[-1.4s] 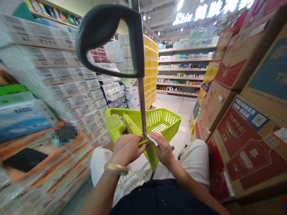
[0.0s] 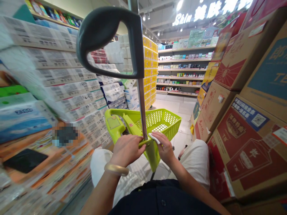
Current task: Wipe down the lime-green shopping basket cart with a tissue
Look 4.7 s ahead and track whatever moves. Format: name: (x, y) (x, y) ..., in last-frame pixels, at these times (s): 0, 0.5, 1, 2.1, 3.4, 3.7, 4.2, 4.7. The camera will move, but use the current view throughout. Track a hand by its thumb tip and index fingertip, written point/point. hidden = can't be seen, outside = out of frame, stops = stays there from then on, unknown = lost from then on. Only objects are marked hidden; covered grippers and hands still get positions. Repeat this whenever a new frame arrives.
left hand: (145, 144)/(142, 143) (144, 145)/(141, 143) (144, 145)/(142, 143) (145, 145)/(141, 144) (145, 146)/(141, 147) (145, 146)/(140, 147) (141, 147)/(137, 148) (138, 136)/(134, 136)
right hand: (158, 141)/(151, 134) (161, 139)/(154, 132) (161, 140)/(155, 133) (155, 146)/(149, 137) (155, 143)/(147, 137) (157, 141)/(150, 134) (155, 142)/(147, 136) (152, 144)/(145, 137)

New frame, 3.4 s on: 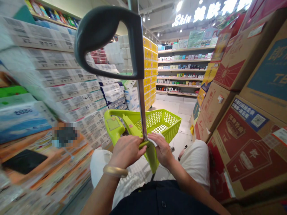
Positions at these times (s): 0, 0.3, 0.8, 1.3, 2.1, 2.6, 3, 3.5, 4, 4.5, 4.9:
white tissue: (153, 140) (155, 137) (154, 138) (152, 141) (153, 139) (157, 137) (154, 140) (155, 141) (155, 140) (160, 138) (161, 138)
left hand: (146, 146)/(141, 148) (145, 147)/(141, 148) (141, 147)/(137, 149) (138, 137)/(134, 137) (140, 131)/(138, 133) (133, 131)/(130, 132) (148, 143)/(151, 130) (145, 146)/(146, 140) stops
right hand: (155, 144)/(147, 137) (158, 141)/(151, 135) (155, 143)/(147, 137) (153, 144)/(145, 138) (154, 143)/(146, 136) (158, 142)/(150, 135) (156, 145)/(148, 137) (157, 145)/(149, 137) (159, 145)/(151, 137) (162, 142)/(155, 135) (164, 141)/(156, 135)

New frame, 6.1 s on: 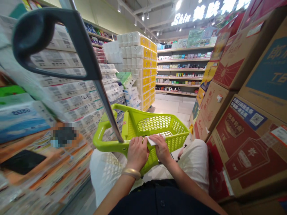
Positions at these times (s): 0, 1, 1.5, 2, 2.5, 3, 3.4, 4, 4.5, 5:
white tissue: (152, 140) (157, 138) (160, 137) (160, 136) (160, 136) (154, 139) (160, 136) (151, 140) stops
right hand: (156, 143)/(149, 138) (161, 140)/(154, 136) (164, 139)/(158, 135) (164, 140)/(158, 134) (161, 139)/(156, 135) (158, 141)/(152, 136) (161, 139)/(155, 135) (154, 142)/(149, 137) stops

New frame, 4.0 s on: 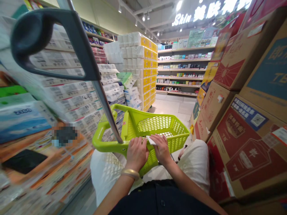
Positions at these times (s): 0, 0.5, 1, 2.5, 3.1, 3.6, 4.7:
lime-green shopping basket cart: (143, 131) (144, 132) (144, 131) (140, 131) (138, 130) stops
white tissue: (152, 140) (153, 140) (153, 140) (156, 143) (161, 141) (158, 141) (166, 141)
left hand: (145, 147)/(146, 140) (145, 148)/(146, 140) (145, 147)/(146, 141) (152, 154)/(153, 140) (145, 151)/(146, 137) stops
right hand: (155, 143)/(150, 137) (154, 142)/(149, 137) (155, 142)/(150, 138) (159, 144)/(153, 139) (165, 143)/(160, 139) (162, 145)/(157, 140) (168, 144)/(164, 138)

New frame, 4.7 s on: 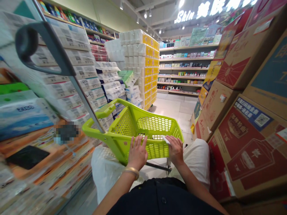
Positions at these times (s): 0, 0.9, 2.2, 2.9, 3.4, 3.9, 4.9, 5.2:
white tissue: (167, 140) (161, 142) (169, 140) (171, 141) (160, 139) (164, 141) (167, 142) (171, 140)
right hand: (169, 143)/(165, 137) (165, 147)/(159, 141) (174, 143)/(168, 137) (175, 147)/(168, 139) (165, 148)/(155, 141) (170, 149)/(162, 141) (171, 148)/(164, 141) (174, 147)/(168, 139)

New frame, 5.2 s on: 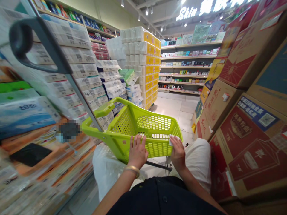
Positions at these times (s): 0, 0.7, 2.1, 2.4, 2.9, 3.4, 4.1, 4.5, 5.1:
white tissue: (172, 139) (173, 140) (169, 140) (169, 140) (165, 140) (166, 140) (174, 139) (168, 140) (176, 138)
right hand: (176, 146)/(170, 138) (176, 146)/(169, 138) (173, 146)/(166, 139) (172, 145)/(166, 138) (169, 146)/(162, 139) (171, 145)/(164, 139) (177, 144)/(171, 136) (172, 145)/(165, 139) (179, 144)/(173, 136)

